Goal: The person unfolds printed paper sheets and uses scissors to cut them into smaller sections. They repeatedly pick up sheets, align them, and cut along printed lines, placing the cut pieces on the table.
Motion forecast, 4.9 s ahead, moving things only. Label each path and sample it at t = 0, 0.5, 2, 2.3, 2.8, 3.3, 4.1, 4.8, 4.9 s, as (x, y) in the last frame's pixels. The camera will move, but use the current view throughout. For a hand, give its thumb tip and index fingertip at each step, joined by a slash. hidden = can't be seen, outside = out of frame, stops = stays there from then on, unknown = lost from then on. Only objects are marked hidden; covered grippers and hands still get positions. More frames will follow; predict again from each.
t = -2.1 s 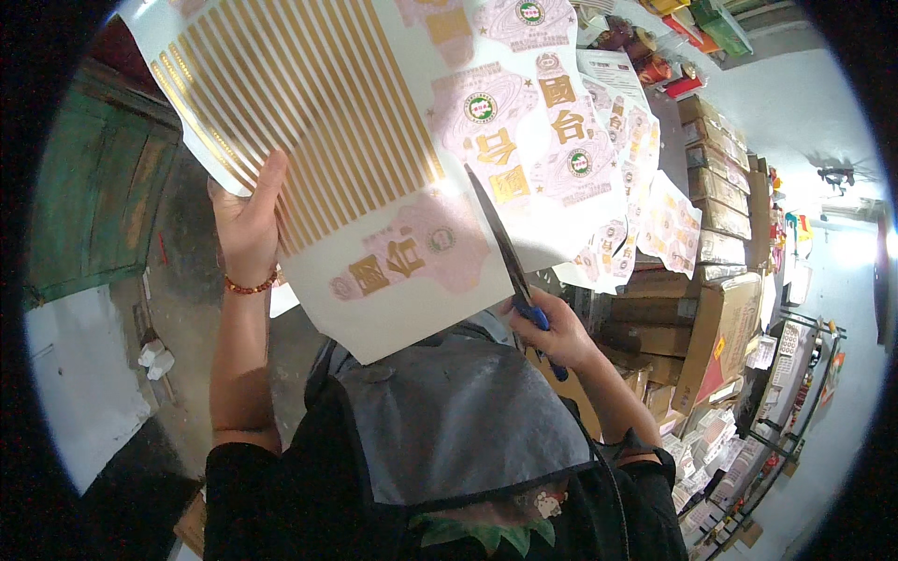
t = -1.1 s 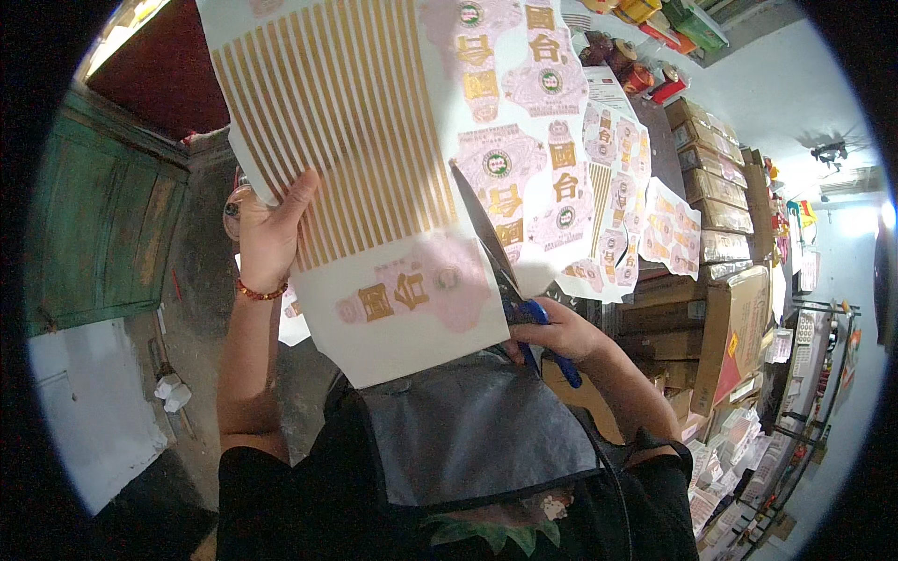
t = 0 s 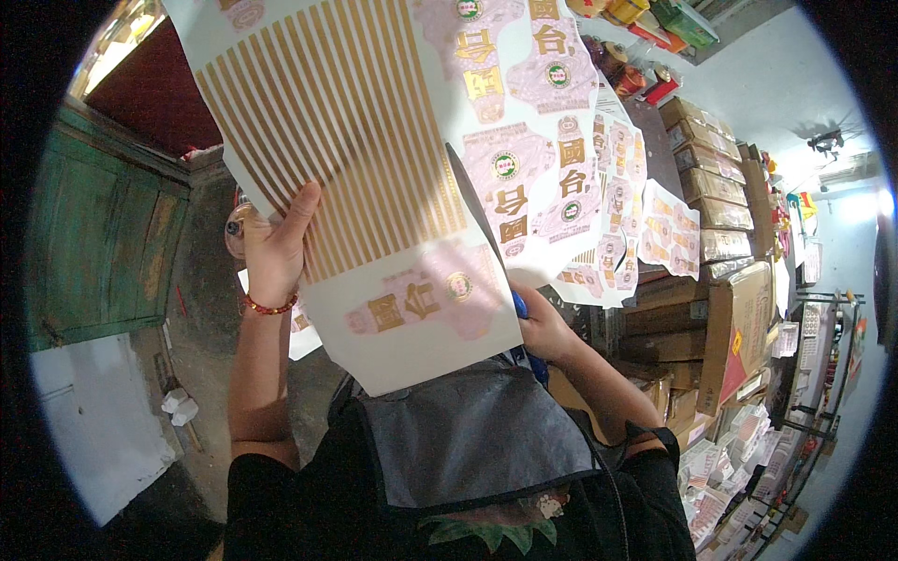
blue-handled scissors: (505, 273) (475, 198) (490, 193) (500, 166) (518, 155) (517, 161) (524, 137) stops
gold-striped printed sheet: (362, 175) (366, 164) (402, 143) (417, 127) (421, 130) (418, 133) (427, 131) stops
L-shaped sheet with pink labels: (522, 98) (526, 93) (561, 4) outside (597, 8) (588, 10) (597, 12) (597, 36) (601, 46)
left hand: (306, 185)/(311, 173) (316, 184)/(311, 167) (355, 168)/(359, 156) (365, 156)/(373, 133) (372, 160)/(381, 134) (371, 166)/(378, 146) (381, 160)/(388, 153) (391, 153)/(394, 143) (386, 150)/(392, 141)
right hand: (489, 316)/(479, 281) (475, 322)/(477, 286) (468, 231)/(467, 206) (479, 202)/(480, 183) (500, 191)/(497, 166) (502, 189)/(501, 173) (496, 171)/(487, 146) (496, 167)/(491, 142) (500, 166)/(495, 146)

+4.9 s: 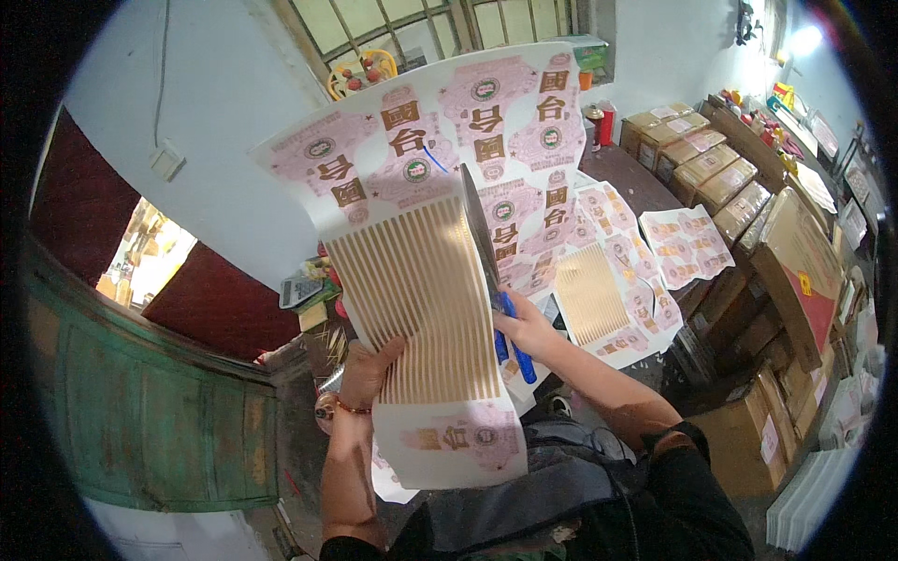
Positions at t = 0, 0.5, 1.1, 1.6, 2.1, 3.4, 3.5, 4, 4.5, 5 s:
blue-handled scissors: (494, 280) (508, 284) (550, 322) (559, 337) (573, 333) (584, 311) (587, 310) (588, 306) (585, 302) (579, 291)
gold-striped printed sheet: (424, 316) (430, 320) (414, 355) (408, 368) (412, 363) (428, 344) (432, 341) (442, 343) (454, 342) (476, 324)
L-shaped sheet with pink labels: (502, 171) (530, 190) (556, 252) (565, 274) (585, 276) (603, 257) (609, 262) (618, 259) (611, 257) (588, 238)
left hand: (399, 341)/(404, 330) (404, 333)/(409, 323) (384, 348)/(392, 343) (379, 354)/(383, 351) (381, 347)/(387, 339) (392, 327)/(395, 326) (397, 330)/(402, 326) (410, 328)/(416, 325) (435, 322)/(431, 324) (464, 306)/(455, 315)
right hand: (484, 312)/(476, 297) (497, 311)/(494, 307) (551, 353)/(541, 349) (564, 363)/(558, 366) (582, 363)/(577, 362) (590, 341)/(586, 342) (595, 345)/(590, 345) (593, 336)/(587, 335) (587, 324)/(586, 328) (578, 311)/(576, 315)

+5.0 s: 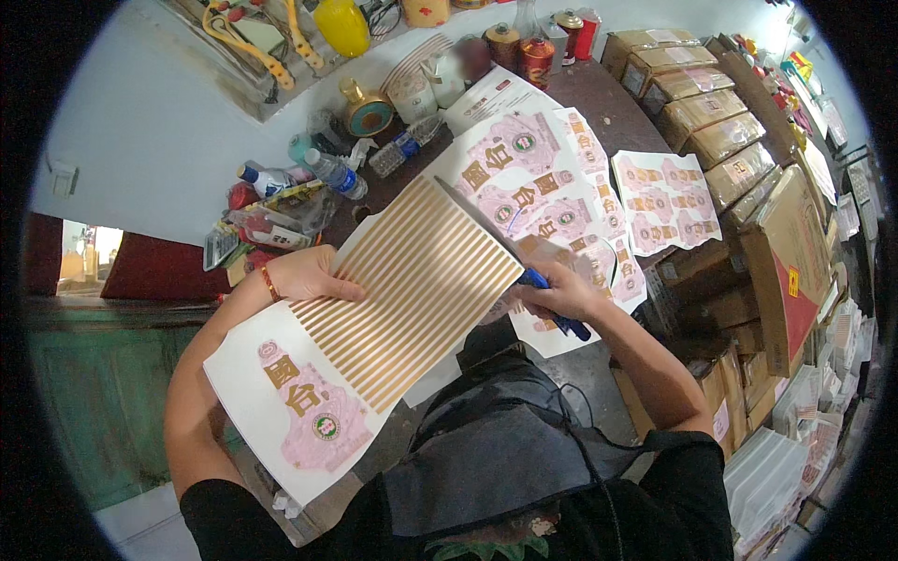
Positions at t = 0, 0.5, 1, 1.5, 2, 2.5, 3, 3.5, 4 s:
blue-handled scissors: (519, 264) (502, 227) (515, 249) (483, 303) (641, 280) (663, 280) (712, 271) (701, 271) (707, 277)
gold-striped printed sheet: (382, 311) (398, 287) (307, 252) (349, 301) (528, 243) (555, 246) (619, 197) (603, 218) (592, 229)
L-shaped sheet with pink labels: (540, 210) (540, 210) (540, 210) (540, 210) (540, 210) (540, 210) (540, 210) (485, 280) (497, 264)
left hand: (365, 294)/(359, 298) (387, 271)/(383, 274) (270, 249)/(275, 241) (329, 313)/(337, 309) (392, 321)/(378, 306) (438, 314)/(414, 269) (433, 306)/(411, 266) (445, 281)/(437, 260) (449, 280)/(440, 259)
right hand: (513, 292)/(512, 292) (501, 251)/(504, 255) (503, 271)/(498, 267) (462, 328)/(465, 318) (604, 283)/(609, 269) (630, 284)/(641, 276) (692, 258)/(685, 246) (682, 261)/(672, 249) (671, 278)/(678, 267)

